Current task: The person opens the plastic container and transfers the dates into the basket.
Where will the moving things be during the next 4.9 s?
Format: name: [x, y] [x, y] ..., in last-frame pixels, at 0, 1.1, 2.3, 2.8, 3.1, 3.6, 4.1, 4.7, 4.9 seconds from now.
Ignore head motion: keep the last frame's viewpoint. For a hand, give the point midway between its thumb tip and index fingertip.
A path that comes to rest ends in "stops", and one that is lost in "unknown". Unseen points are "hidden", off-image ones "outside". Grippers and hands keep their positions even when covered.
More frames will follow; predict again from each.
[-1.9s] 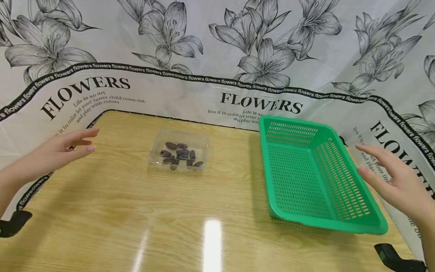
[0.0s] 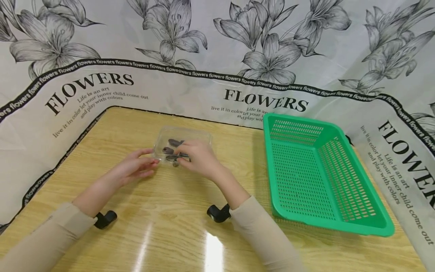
left hand: [160, 154] [162, 157] [160, 157] [162, 156] [161, 155] [158, 159] [176, 166] [199, 170] [201, 170]
right hand: [183, 157] [158, 160] [157, 158] [157, 157] [158, 156] [192, 160] [204, 162] stops

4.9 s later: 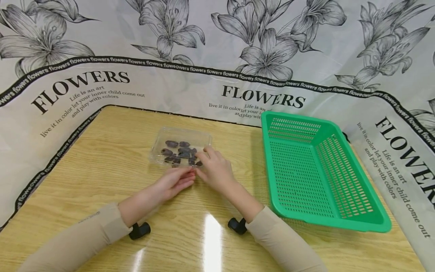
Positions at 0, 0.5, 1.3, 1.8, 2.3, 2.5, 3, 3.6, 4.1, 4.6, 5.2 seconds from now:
left hand: [200, 168] [201, 167] [200, 167] [199, 167] [199, 167] [199, 166] [200, 167] [200, 167] [200, 168] [200, 169] [185, 155]
right hand: [203, 161] [203, 162] [202, 158] [202, 157] [202, 154] [203, 155] [206, 142] [211, 124] [216, 117] [220, 119] [222, 124]

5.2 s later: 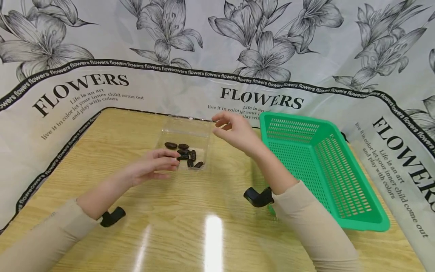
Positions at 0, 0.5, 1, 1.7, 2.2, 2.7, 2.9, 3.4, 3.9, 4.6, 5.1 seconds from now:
dark brown date: [166, 154] [166, 154] [166, 154] [166, 154] [164, 153] [164, 150] [164, 149] [166, 146] [165, 141] [175, 124] [192, 120]
left hand: [184, 157] [157, 141] [161, 146] stops
right hand: [220, 126] [215, 132] [199, 138] [175, 145] [170, 150] [170, 152] [169, 149] [170, 144] [170, 137] [179, 121] [198, 116]

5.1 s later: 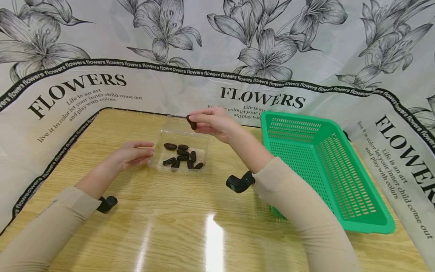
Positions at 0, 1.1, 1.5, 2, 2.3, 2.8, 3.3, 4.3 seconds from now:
dark brown date: [192, 122] [249, 122] [265, 124] [279, 136] [280, 144] [281, 152] [275, 154] [275, 154]
right hand: [198, 117] [256, 117] [272, 119] [285, 131] [285, 140] [290, 146] [287, 141] [264, 115]

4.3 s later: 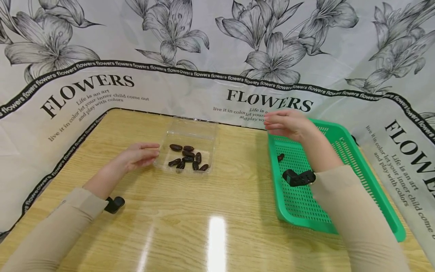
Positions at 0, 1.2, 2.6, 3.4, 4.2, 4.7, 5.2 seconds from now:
dark brown date: [198, 158] [198, 158] hidden [195, 148] [212, 136] [230, 132] [254, 131]
right hand: [271, 118] [218, 131] [201, 158] [200, 144] [218, 132] [236, 126] [259, 127]

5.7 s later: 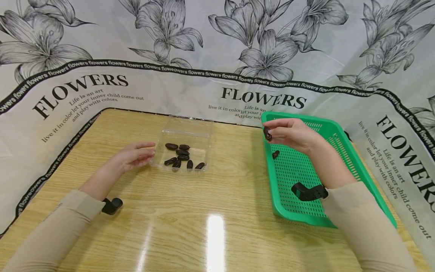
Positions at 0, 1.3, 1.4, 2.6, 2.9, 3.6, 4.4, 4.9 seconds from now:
dark brown date: [267, 134] [284, 153] [284, 154] stops
right hand: [273, 129] [289, 148] [288, 149] [292, 140] [286, 130] [255, 119] [218, 136] [201, 141]

